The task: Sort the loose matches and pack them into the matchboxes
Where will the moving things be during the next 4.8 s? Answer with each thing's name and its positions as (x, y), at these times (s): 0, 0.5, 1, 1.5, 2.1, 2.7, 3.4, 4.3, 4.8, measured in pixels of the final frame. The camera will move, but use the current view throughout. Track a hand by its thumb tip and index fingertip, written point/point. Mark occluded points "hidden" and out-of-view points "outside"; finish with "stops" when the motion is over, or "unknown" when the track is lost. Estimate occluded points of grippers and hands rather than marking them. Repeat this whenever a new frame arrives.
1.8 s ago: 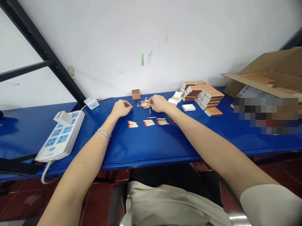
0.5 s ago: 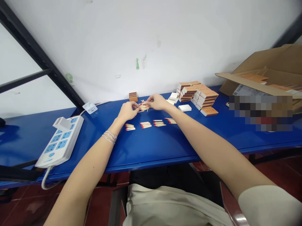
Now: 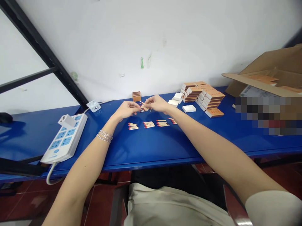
red-tipped match: (141, 108) (132, 122) hidden hidden hidden hidden hidden hidden hidden
red-tipped match: (142, 102) (142, 112) (143, 116) (141, 113) (143, 108) (143, 111) (145, 110) hidden hidden
red-tipped match: hidden hidden hidden hidden hidden (153, 111) (170, 114) hidden hidden
red-tipped match: hidden hidden hidden hidden hidden hidden hidden (151, 104) (164, 110)
left hand: (142, 110)/(141, 110) (132, 123)/(132, 124) (143, 117)/(142, 114) (141, 113)/(140, 114) (146, 110)/(143, 108) (143, 111)/(142, 111) (144, 111)/(144, 110) (138, 110)/(139, 108) (138, 110)/(139, 109)
right hand: (143, 106)/(144, 108) (146, 115)/(146, 116) (146, 118)/(146, 118) (147, 116)/(145, 117) (143, 106)/(143, 108) (155, 114)/(153, 113) (176, 114)/(171, 115) (154, 106)/(151, 108) (165, 109)/(165, 108)

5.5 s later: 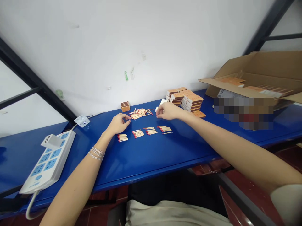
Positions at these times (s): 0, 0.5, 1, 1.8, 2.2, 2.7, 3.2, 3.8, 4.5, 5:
red-tipped match: hidden (148, 112) (142, 113) (142, 117) (148, 126) (149, 128) hidden hidden hidden hidden
red-tipped match: hidden hidden hidden hidden hidden (135, 119) (134, 118) (127, 120) (126, 129) hidden
left hand: (130, 121)/(130, 120) (128, 122)/(129, 120) (136, 118)/(134, 117) (136, 124)/(137, 117) (140, 127)/(142, 126) (134, 123)/(136, 122) (135, 120)/(135, 120) (126, 129)/(128, 129) stops
right hand: (158, 117)/(158, 117) (152, 114)/(148, 111) (141, 114)/(140, 115) (143, 119)/(142, 118) (149, 126)/(147, 126) (150, 115)/(149, 115) (146, 114)/(146, 115) (149, 113)/(147, 112) (148, 114)/(149, 113) (143, 112)/(143, 113)

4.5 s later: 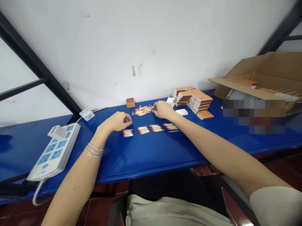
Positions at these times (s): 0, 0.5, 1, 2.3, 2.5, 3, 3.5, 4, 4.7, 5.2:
red-tipped match: hidden hidden (147, 104) (138, 115) (137, 113) (142, 122) hidden hidden hidden hidden
red-tipped match: hidden hidden hidden hidden hidden (148, 111) (145, 116) (145, 115) (155, 122) hidden
left hand: (131, 123)/(132, 125) (132, 122)/(132, 123) (133, 116)/(134, 115) (138, 117)/(136, 117) (139, 115)/(136, 116) (140, 124)/(143, 124) (145, 118)/(143, 117) (144, 116)/(142, 116) (154, 122)/(157, 122) (153, 114)/(151, 114)
right hand: (153, 111)/(154, 110) (148, 109)/(148, 110) (147, 107)/(146, 109) (138, 116)/(138, 120) (137, 115)/(137, 117) (148, 112)/(148, 114) (146, 118)/(147, 121) (145, 115)/(148, 117) (157, 108)/(156, 108) (148, 110)/(148, 111)

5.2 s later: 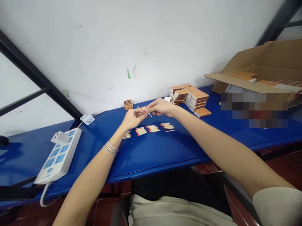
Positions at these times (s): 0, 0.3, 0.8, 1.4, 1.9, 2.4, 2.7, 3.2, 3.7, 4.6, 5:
red-tipped match: (150, 114) (148, 113) (145, 107) (162, 117) (164, 122) (164, 122) (164, 122) hidden hidden hidden hidden
red-tipped match: hidden hidden (144, 111) (144, 114) (152, 118) (150, 118) (151, 119) (152, 124) hidden hidden hidden
left hand: (149, 115)/(148, 115) (150, 114)/(149, 115) (150, 110)/(148, 113) (147, 116)/(144, 116) (151, 119)/(149, 117) (150, 119)/(149, 119) (148, 120)/(148, 118) (149, 125)/(152, 126) (137, 118)/(138, 117) (139, 118)/(140, 118) (139, 117)/(140, 118)
right hand: (144, 111)/(145, 112) (142, 110)/(143, 112) (142, 108)/(142, 107) (159, 121)/(158, 118) (153, 123)/(154, 121) (151, 119)/(152, 118) (157, 119)/(157, 118) (164, 121)/(161, 121) (157, 114)/(154, 114) (147, 114)/(145, 116) (148, 114)/(147, 115)

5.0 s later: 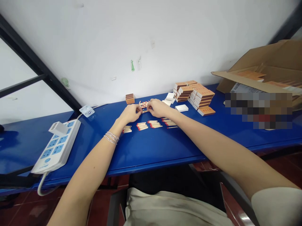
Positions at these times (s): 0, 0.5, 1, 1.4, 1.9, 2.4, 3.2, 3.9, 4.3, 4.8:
red-tipped match: hidden (140, 108) (133, 107) (138, 105) (127, 119) (126, 124) hidden hidden hidden hidden
red-tipped match: hidden (151, 115) (147, 116) (144, 117) (140, 118) (140, 122) hidden hidden hidden hidden
left hand: (140, 112)/(142, 113) (139, 113)/(142, 110) (131, 108)/(135, 110) (138, 106)/(140, 109) (126, 119)/(127, 118) (126, 122)/(130, 121) (143, 114)/(142, 113) (144, 114)/(143, 115) (141, 114)/(141, 115) (137, 115)/(140, 115)
right hand: (150, 109)/(148, 111) (155, 109)/(153, 110) (151, 113)/(149, 114) (141, 106)/(140, 108) (147, 117)/(145, 120) (143, 120)/(139, 123) (155, 110)/(152, 108) (153, 110)/(152, 110) (151, 115)/(150, 112) (152, 111)/(148, 110)

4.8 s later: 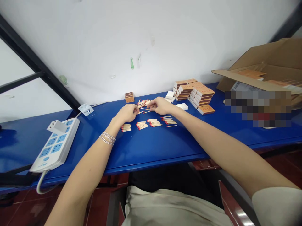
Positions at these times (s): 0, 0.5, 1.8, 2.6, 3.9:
red-tipped match: (148, 109) (162, 114) (165, 117) hidden hidden
red-tipped match: (140, 112) (140, 113) (141, 113) (136, 114) (126, 122)
red-tipped match: hidden hidden (149, 112) (146, 112) (142, 113)
left hand: (136, 113)/(139, 114) (136, 113)/(139, 114) (136, 114)/(140, 114) (131, 115)/(136, 115) (125, 123)/(129, 121)
right hand: (152, 110)/(147, 109) (168, 113)/(165, 115) (155, 113)/(154, 113) (149, 113)/(146, 114) (147, 112)/(145, 114)

